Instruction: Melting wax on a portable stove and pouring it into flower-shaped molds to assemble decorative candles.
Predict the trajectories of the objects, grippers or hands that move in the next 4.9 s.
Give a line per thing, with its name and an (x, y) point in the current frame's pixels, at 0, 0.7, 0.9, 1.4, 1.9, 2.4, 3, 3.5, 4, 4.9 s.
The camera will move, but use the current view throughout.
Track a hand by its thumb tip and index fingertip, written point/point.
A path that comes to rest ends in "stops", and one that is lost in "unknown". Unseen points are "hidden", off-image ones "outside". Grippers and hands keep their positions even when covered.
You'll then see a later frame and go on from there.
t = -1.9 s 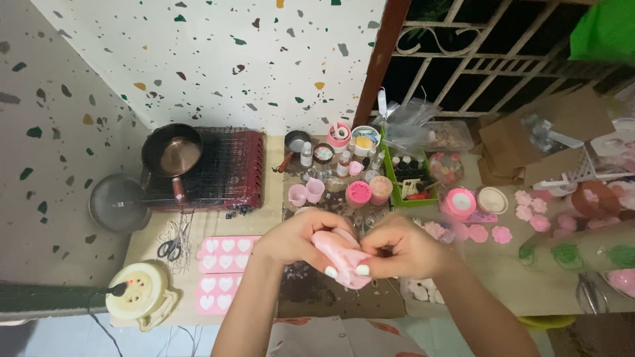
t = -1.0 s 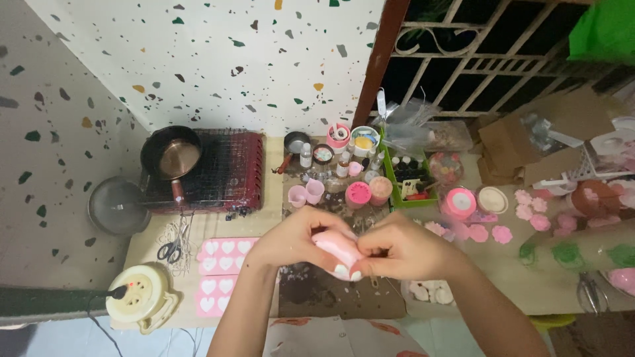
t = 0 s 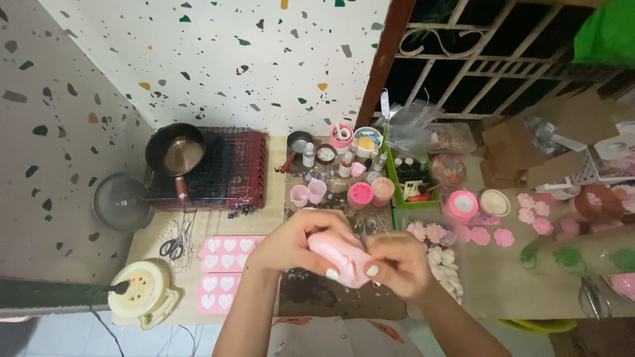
pink silicone flower mold: (340, 258) (343, 280) (344, 283) (348, 289) (349, 284) (340, 248) (352, 291) (357, 295) (354, 291) (349, 257)
left hand: (334, 283)/(348, 252) (333, 299)/(352, 267) (330, 303)/(349, 273) (326, 310)/(342, 277) (323, 308)/(342, 274) (338, 261)/(352, 235) (326, 306)/(357, 271) (322, 310)/(351, 278) (320, 309)/(343, 278) (341, 267)/(360, 241)
right hand: (374, 269)/(379, 273) (364, 296)/(385, 285) (363, 291)/(387, 284) (371, 288)/(390, 286) (381, 275)/(385, 283) (352, 275)/(386, 265) (376, 301)/(396, 292) (384, 299)/(399, 294) (389, 291)/(394, 294) (370, 273)/(389, 265)

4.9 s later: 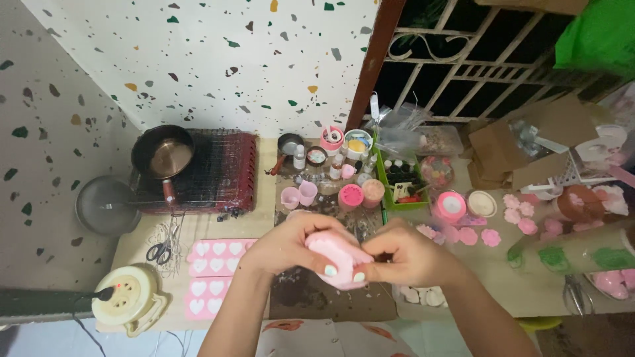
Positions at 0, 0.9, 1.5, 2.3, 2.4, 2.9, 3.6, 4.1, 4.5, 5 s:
pink silicone flower mold: (338, 259) (352, 284) (338, 250) (348, 302) (349, 302) (346, 271) (342, 278) (347, 260) (331, 242) (334, 259)
left hand: (330, 269)/(349, 243) (321, 302)/(344, 267) (325, 253)/(341, 229) (323, 313)/(344, 283) (324, 313)/(344, 281) (325, 296)/(343, 263) (327, 292)/(350, 262) (322, 280)/(335, 247) (323, 260)/(342, 231) (319, 271)/(339, 247)
right hand: (359, 274)/(378, 267) (381, 280)/(389, 285) (351, 276)/(369, 270) (370, 307)/(398, 295) (372, 306)/(396, 295) (375, 284)/(382, 283) (362, 297)/(392, 281) (374, 256)/(378, 261) (346, 262)/(371, 256) (349, 272)/(371, 262)

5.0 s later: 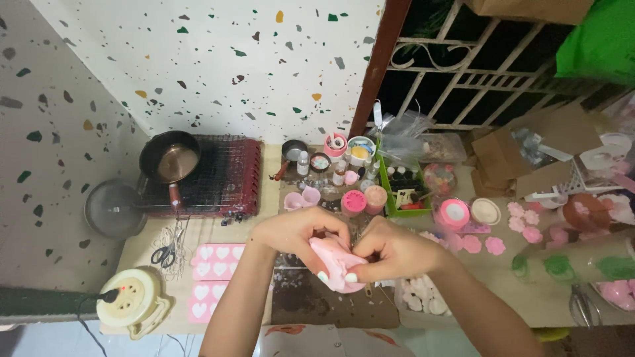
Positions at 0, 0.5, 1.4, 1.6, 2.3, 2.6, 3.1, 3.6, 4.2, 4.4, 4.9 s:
pink silicone flower mold: (338, 265) (342, 263) (337, 241) (342, 249) (331, 234) (326, 222) (335, 254) (343, 271) (342, 268) (340, 264) (333, 236)
left hand: (323, 277)/(344, 253) (316, 280)/(332, 251) (331, 250)/(348, 225) (324, 263)/(343, 232) (323, 257)/(332, 228) (321, 229)/(328, 204) (328, 263)/(345, 238) (319, 286)/(338, 251) (317, 288)/(331, 257) (318, 283)/(331, 254) (326, 236)/(338, 213)
right hand: (353, 278)/(375, 268) (365, 265)/(371, 268) (358, 251)/(371, 248) (359, 248)/(379, 249) (358, 225)/(352, 219) (351, 235)/(352, 219) (354, 272)/(367, 259) (368, 269)/(381, 267) (370, 254)/(381, 261) (366, 245)/(376, 252) (350, 246)/(356, 243)

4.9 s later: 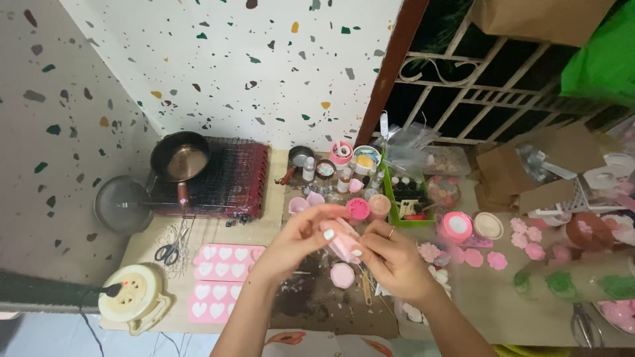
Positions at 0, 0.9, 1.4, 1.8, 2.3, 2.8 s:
pink silicone flower mold: (341, 240) (349, 224) (356, 230) (353, 235) (349, 232) (347, 240)
pale pink wax flower: hidden hidden (364, 231) (365, 237) (362, 240) (363, 244)
left hand: (335, 239)/(347, 217) (338, 221)/(341, 222) (345, 240)/(346, 227) (349, 243)/(348, 236) (344, 242)/(343, 235) (341, 244)/(341, 241)
right hand: (358, 251)/(363, 248) (345, 244)/(366, 218) (359, 249)/(373, 214) (358, 256)/(368, 218) (359, 259)/(366, 219) (363, 264)/(367, 223)

